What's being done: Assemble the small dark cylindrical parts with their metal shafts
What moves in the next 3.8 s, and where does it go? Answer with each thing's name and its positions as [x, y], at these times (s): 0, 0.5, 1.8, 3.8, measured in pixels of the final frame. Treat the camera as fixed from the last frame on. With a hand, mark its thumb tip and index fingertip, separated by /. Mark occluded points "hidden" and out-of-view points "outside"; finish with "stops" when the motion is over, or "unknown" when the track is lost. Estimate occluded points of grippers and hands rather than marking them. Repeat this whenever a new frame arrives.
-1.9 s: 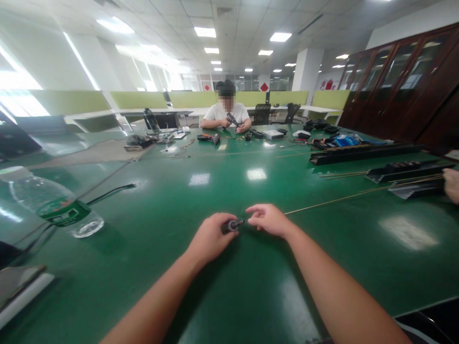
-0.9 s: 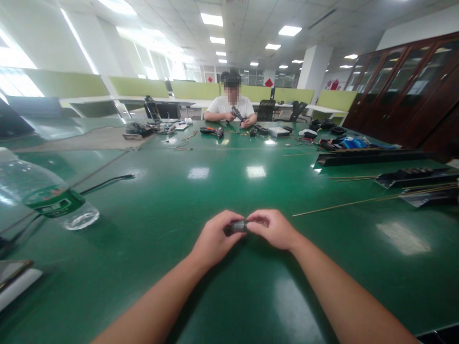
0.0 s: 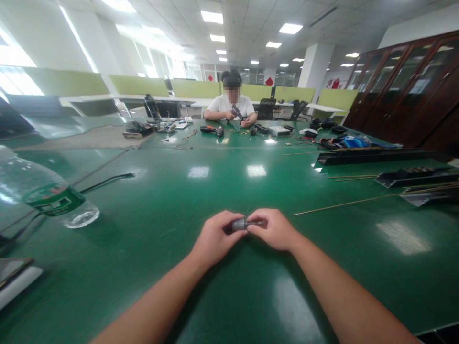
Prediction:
small dark cylindrical part with metal shaft: [240, 225] [240, 224] [236, 221] [90, 297]
left hand: [245, 230]/[246, 220] [244, 229]/[244, 219] [241, 226]/[240, 216] [244, 253]/[251, 236]
right hand: [250, 228]/[245, 226] [251, 227]/[246, 224] [254, 223]/[252, 220] [258, 235]/[259, 233]

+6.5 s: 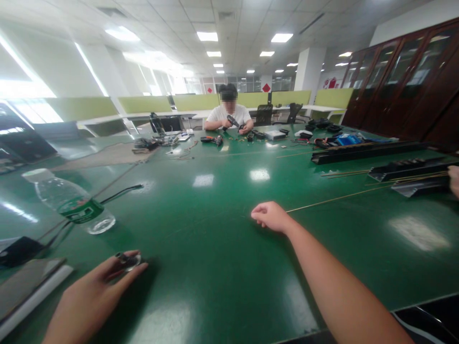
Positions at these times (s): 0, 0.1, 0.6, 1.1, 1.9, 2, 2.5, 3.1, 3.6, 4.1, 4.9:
small dark cylindrical part with metal shaft: [129, 261] [156, 242] [227, 217] [228, 219] [234, 224] [235, 224] [235, 225] [235, 225] [234, 224] [233, 222] [225, 213]
left hand: [150, 260]/[144, 253] [169, 248]/[164, 240] [233, 222]/[235, 213] [233, 225]/[233, 216] [240, 231]/[243, 223] [240, 231]/[243, 222] [241, 230]/[244, 222] [241, 230]/[242, 221] [240, 230]/[242, 221] [238, 227]/[239, 218] [233, 217]/[228, 209]
right hand: [253, 216]/[252, 218] [253, 217]/[252, 218] [253, 220]/[247, 209] [252, 227]/[244, 214] [247, 230]/[243, 223] [246, 230]/[243, 225] [245, 229]/[243, 229] [246, 228]/[243, 228] [247, 229]/[245, 227] [249, 225]/[248, 224] [258, 204]/[259, 212]

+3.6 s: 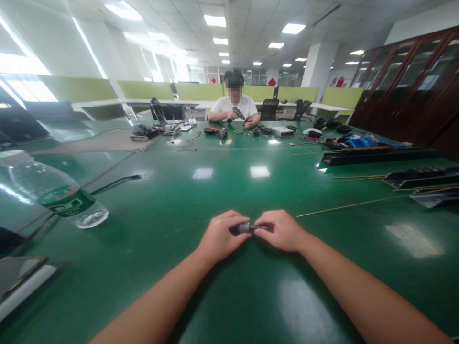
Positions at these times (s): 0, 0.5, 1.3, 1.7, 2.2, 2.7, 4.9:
small dark cylindrical part with metal shaft: [244, 227] [242, 224] [233, 213] [221, 208] [183, 234] [104, 289] [104, 289]
left hand: [248, 233]/[251, 223] [246, 230]/[248, 220] [241, 218]/[236, 208] [233, 211]/[225, 204] unknown
right hand: [257, 232]/[254, 230] [258, 228]/[257, 226] [269, 205]/[269, 214] [269, 205]/[269, 216] [270, 204]/[269, 215] [263, 234]/[262, 234] [266, 233]/[259, 226]

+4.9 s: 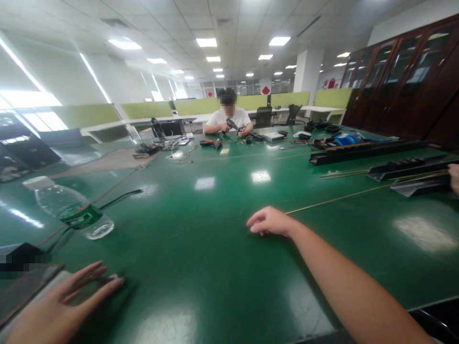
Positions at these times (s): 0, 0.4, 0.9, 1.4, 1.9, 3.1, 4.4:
small dark cylindrical part with metal shaft: [112, 281] [135, 257] [225, 220] [225, 224] [226, 225] [225, 225] [221, 222]
right hand: [252, 232]/[247, 227] [252, 233]/[247, 227] [252, 226]/[246, 216] [248, 235]/[240, 225] [246, 233]/[240, 227] [245, 232]/[243, 231] [248, 226]/[248, 224]

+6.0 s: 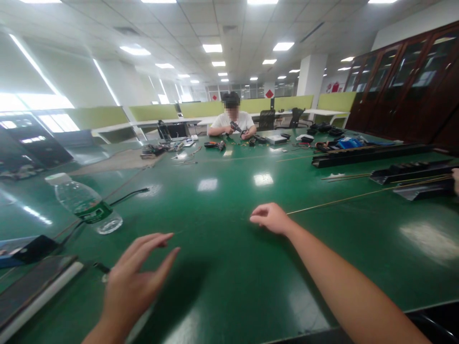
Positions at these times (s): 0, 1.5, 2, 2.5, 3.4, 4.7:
small dark cylindrical part with metal shaft: [105, 274] [105, 274] [124, 259] [135, 250] [235, 224] [236, 226]
right hand: [251, 220]/[252, 219] [255, 233]/[249, 227] [255, 233]/[249, 227] [255, 234]/[249, 228] [249, 234]/[241, 222] [246, 230]/[243, 229]

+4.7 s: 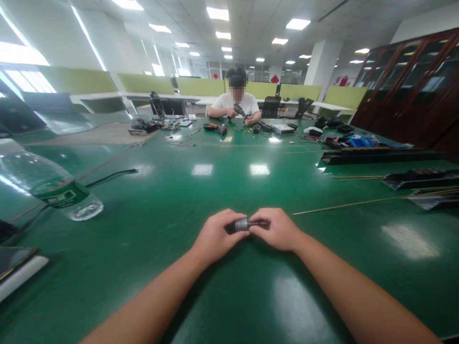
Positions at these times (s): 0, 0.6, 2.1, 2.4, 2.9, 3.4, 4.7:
small dark cylindrical part with metal shaft: [242, 225] [241, 224] [232, 213] [224, 207] [179, 236] [89, 294] [89, 294]
left hand: [248, 231]/[248, 221] [247, 232]/[247, 220] [239, 219]/[236, 210] [232, 212]/[224, 205] unknown
right hand: [252, 229]/[248, 227] [253, 229]/[249, 226] [263, 203]/[263, 214] [266, 199]/[265, 210] [267, 197]/[267, 206] [260, 211]/[261, 216] [257, 222]/[256, 222]

